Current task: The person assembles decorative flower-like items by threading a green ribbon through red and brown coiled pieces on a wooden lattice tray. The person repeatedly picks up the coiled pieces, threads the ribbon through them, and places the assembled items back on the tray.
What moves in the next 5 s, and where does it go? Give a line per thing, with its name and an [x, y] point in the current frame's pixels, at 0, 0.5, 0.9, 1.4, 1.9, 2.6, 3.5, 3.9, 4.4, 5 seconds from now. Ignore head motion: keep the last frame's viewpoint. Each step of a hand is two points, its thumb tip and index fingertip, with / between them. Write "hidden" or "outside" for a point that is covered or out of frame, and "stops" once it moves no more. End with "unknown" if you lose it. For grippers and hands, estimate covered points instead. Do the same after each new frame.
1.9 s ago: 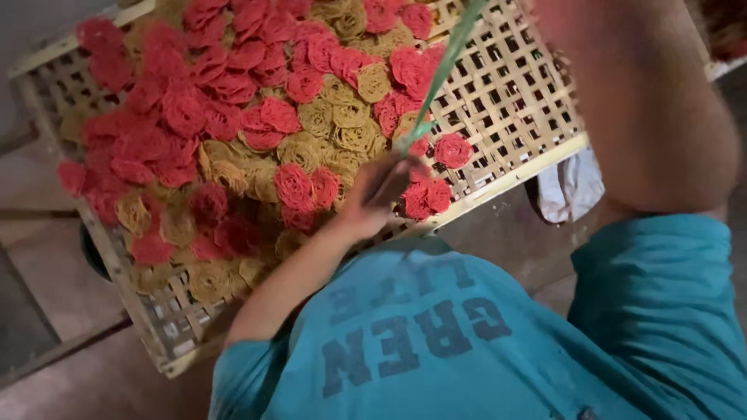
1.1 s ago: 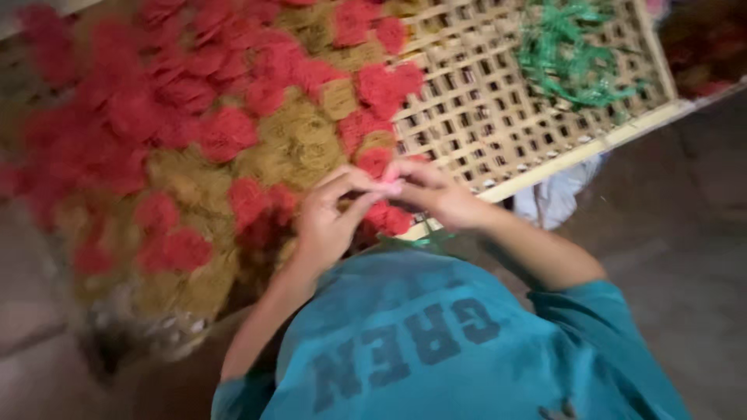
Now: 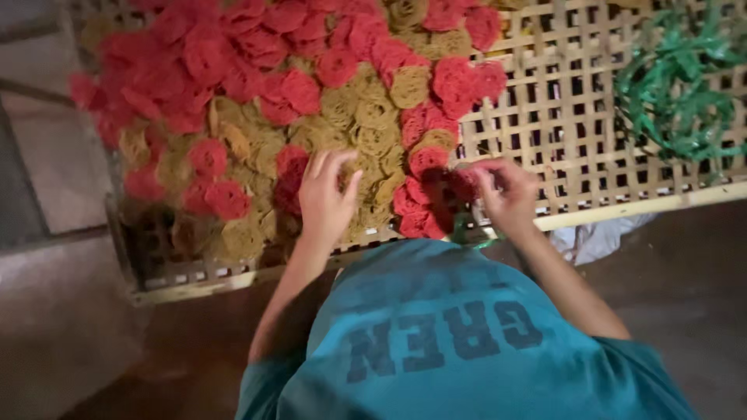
green plastic ribbon: [462, 222] [434, 173] [385, 154] [387, 161] [393, 171] [517, 126] [488, 118] [486, 125] [484, 125] [485, 108]
brown coiled piece: hidden [359, 123] [371, 151] [375, 154] [386, 173] [466, 162] hidden hidden hidden hidden
brown coiled piece: hidden hidden [367, 119] [367, 119] [367, 119] [367, 119] [367, 111] [381, 117] [402, 139] [433, 150]
left hand: [359, 175]/[352, 158] [346, 129]/[349, 119] [357, 167]/[360, 156] [367, 171]/[363, 156] [377, 177]/[381, 168] [452, 168]/[453, 161] [372, 141]/[372, 108] [364, 119]/[374, 112] [384, 140]/[398, 128] [426, 135]/[428, 125]
right hand: [476, 169]/[474, 167] [427, 170]/[427, 167] [394, 158]/[397, 154] [392, 165]/[395, 158] [403, 181]/[395, 166] [459, 170]/[458, 139] [419, 134]/[419, 129] [408, 139]/[409, 134] [410, 138]/[418, 121] [460, 146]/[457, 124]

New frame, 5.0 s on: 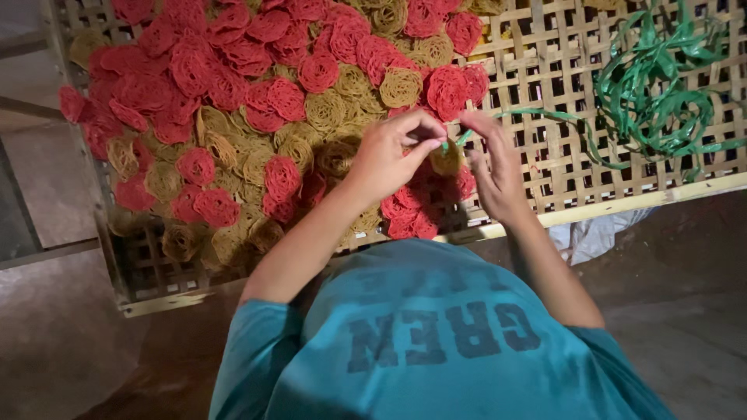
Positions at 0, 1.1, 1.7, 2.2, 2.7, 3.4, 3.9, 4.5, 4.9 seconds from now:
green plastic ribbon: [496, 115] [496, 131] [502, 129] [498, 133] [501, 132] [504, 136] [506, 128] [516, 121] [500, 131]
brown coiled piece: hidden hidden [405, 144] [409, 145] [419, 144] [429, 146] [430, 153] [466, 157] [450, 168]
left hand: [438, 143]/[440, 134] [326, 142]/[326, 121] [384, 147]/[387, 139] [393, 147]/[396, 139] [404, 152]/[407, 140] [413, 160]/[414, 150] [421, 157]/[425, 150] [439, 166]/[438, 159] [373, 160]/[367, 131]
right hand: [472, 153]/[468, 131] [422, 163]/[422, 161] [428, 155]/[431, 150] [427, 153]/[431, 150] [429, 152]/[437, 153] [433, 154]/[440, 163] [438, 157]/[438, 160] [471, 150]/[477, 147] [452, 145]/[451, 150]

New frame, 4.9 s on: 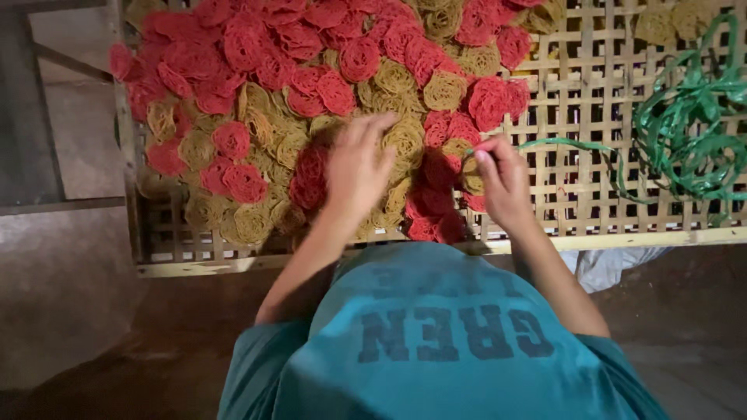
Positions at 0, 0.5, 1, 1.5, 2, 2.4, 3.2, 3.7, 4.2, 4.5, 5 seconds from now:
green plastic ribbon: [531, 144] [524, 151] [525, 142] [525, 140] [529, 133] [553, 130] [525, 126] [522, 128] [524, 128] [533, 123] [534, 126]
brown coiled piece: [403, 138] [382, 142] [425, 144] [424, 155] [436, 171] [479, 148] hidden hidden hidden hidden hidden
brown coiled piece: hidden hidden hidden hidden hidden hidden [405, 156] [425, 153] [431, 161] [460, 165] hidden
left hand: [393, 151]/[393, 120] [365, 134]/[383, 113] [419, 153]/[430, 121] [415, 168]/[438, 140] [431, 163]/[437, 156] [453, 148]/[459, 142] [396, 161]/[385, 160] [418, 165]/[404, 157] [426, 163]/[432, 148] [442, 166]/[444, 159] [450, 150]/[452, 142]
right hand: [478, 150]/[476, 155] [434, 163]/[437, 158] [432, 159]/[437, 150] [439, 162]/[449, 131] [449, 170]/[457, 160] [505, 160]/[498, 128] [440, 171]/[442, 164] [436, 170]/[442, 164] [441, 165]/[444, 156] [460, 165]/[471, 163] [467, 154]/[467, 150]

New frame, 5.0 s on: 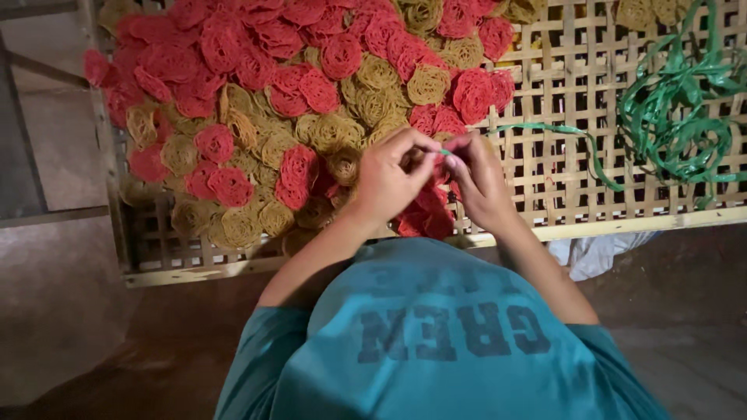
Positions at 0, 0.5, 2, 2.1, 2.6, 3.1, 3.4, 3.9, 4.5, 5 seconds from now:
green plastic ribbon: [514, 126] [512, 136] [514, 127] [515, 127] [515, 127] [512, 124] [513, 124] [510, 122] [475, 141] [529, 126]
brown coiled piece: hidden hidden [420, 138] [421, 139] [432, 145] [440, 146] [437, 149] [437, 149] [472, 148] [470, 157]
left hand: [433, 153]/[434, 146] [335, 145]/[327, 135] [412, 142]/[422, 115] [414, 143]/[424, 114] [417, 152]/[439, 125] [424, 155]/[436, 133] [427, 159]/[430, 147] [426, 156]/[426, 149] [435, 151]/[428, 148] [401, 178]/[408, 125]
right hand: [451, 156]/[451, 152] [431, 163]/[435, 164] [429, 152]/[438, 158] [427, 152]/[435, 157] [431, 157]/[435, 159] [449, 158]/[445, 159] [443, 161]/[443, 163] [445, 165]/[445, 164] [491, 134]/[501, 132] [477, 127]/[469, 135]

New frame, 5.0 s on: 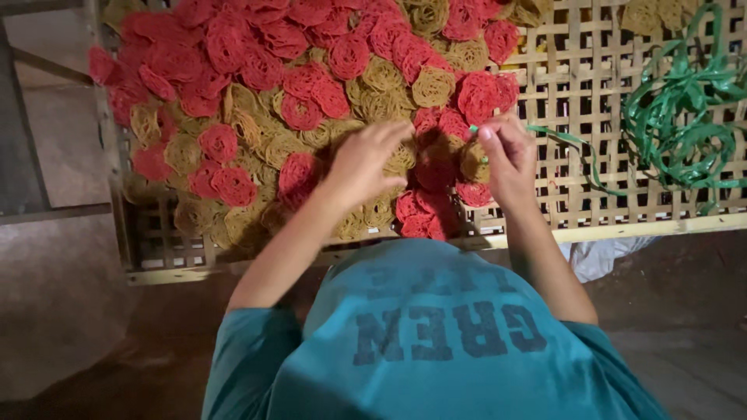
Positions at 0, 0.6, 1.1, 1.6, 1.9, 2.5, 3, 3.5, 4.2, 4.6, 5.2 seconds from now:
green plastic ribbon: [535, 129] [517, 124] [518, 122] [518, 123] [517, 123] [527, 123] [527, 122] [504, 129] [503, 128] [486, 133] [476, 134]
brown coiled piece: [399, 156] [411, 148] [422, 150] [423, 149] [428, 151] [472, 153] [472, 158] hidden hidden hidden hidden
brown coiled piece: hidden hidden hidden hidden hidden hidden hidden [388, 151] [427, 159] [452, 167] [445, 171]
left hand: [405, 181]/[412, 128] [394, 137]/[409, 136] [409, 143]/[415, 132] [413, 143]/[416, 133] [409, 155]/[422, 136] [439, 141]/[443, 135] [362, 184]/[364, 144] [371, 144]/[384, 153] [409, 162]/[417, 141] [435, 163]/[445, 155] [384, 148]/[388, 134]
right hand: [482, 130]/[474, 138] [433, 157]/[436, 150] [433, 155]/[435, 150] [432, 159]/[436, 150] [432, 153]/[442, 142] [491, 143]/[489, 140] [482, 143]/[473, 137] [429, 167]/[431, 161] [429, 160]/[437, 159] [467, 164]/[470, 165] [452, 150]/[445, 158]

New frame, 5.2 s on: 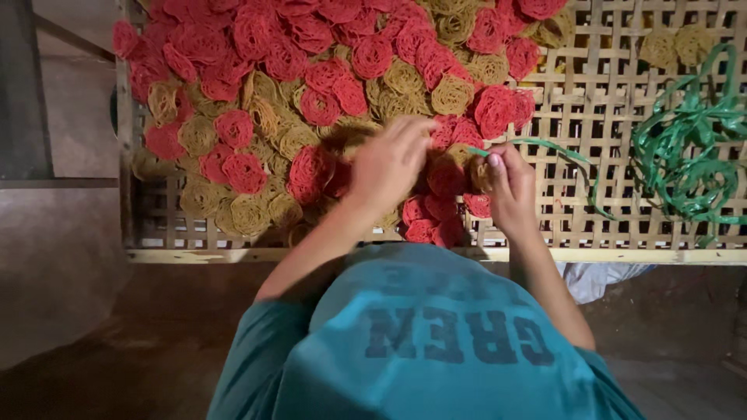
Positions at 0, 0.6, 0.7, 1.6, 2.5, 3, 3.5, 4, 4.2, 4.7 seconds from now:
green plastic ribbon: [519, 140] [534, 137] [539, 131] [555, 135] [538, 129] [531, 131] [531, 130] [530, 142] [525, 146] [525, 131]
brown coiled piece: hidden [396, 132] [425, 138] [500, 148] [501, 158] [478, 156] [463, 146] [476, 167] [470, 177] hidden
red coiled piece: [371, 56] [371, 56] [371, 56] [371, 56] [371, 56] [371, 56] [371, 56] [371, 56] [370, 57] [431, 113]
left hand: [426, 140]/[432, 127] [390, 133]/[389, 113] [417, 135]/[419, 112] [472, 154]/[485, 145] [458, 136]/[467, 126] [460, 142]/[471, 130] [451, 156]/[465, 137] [347, 119]/[344, 97] [355, 75]/[370, 42] [403, 119]/[405, 105]
right hand: [492, 153]/[482, 160] [462, 159]/[465, 156] [458, 157]/[462, 154] [493, 153]/[493, 155] [490, 186]/[522, 134] [470, 180]/[488, 140] [457, 166]/[477, 125] [484, 145]/[479, 144] [473, 143]/[465, 151] [457, 136]/[462, 136]

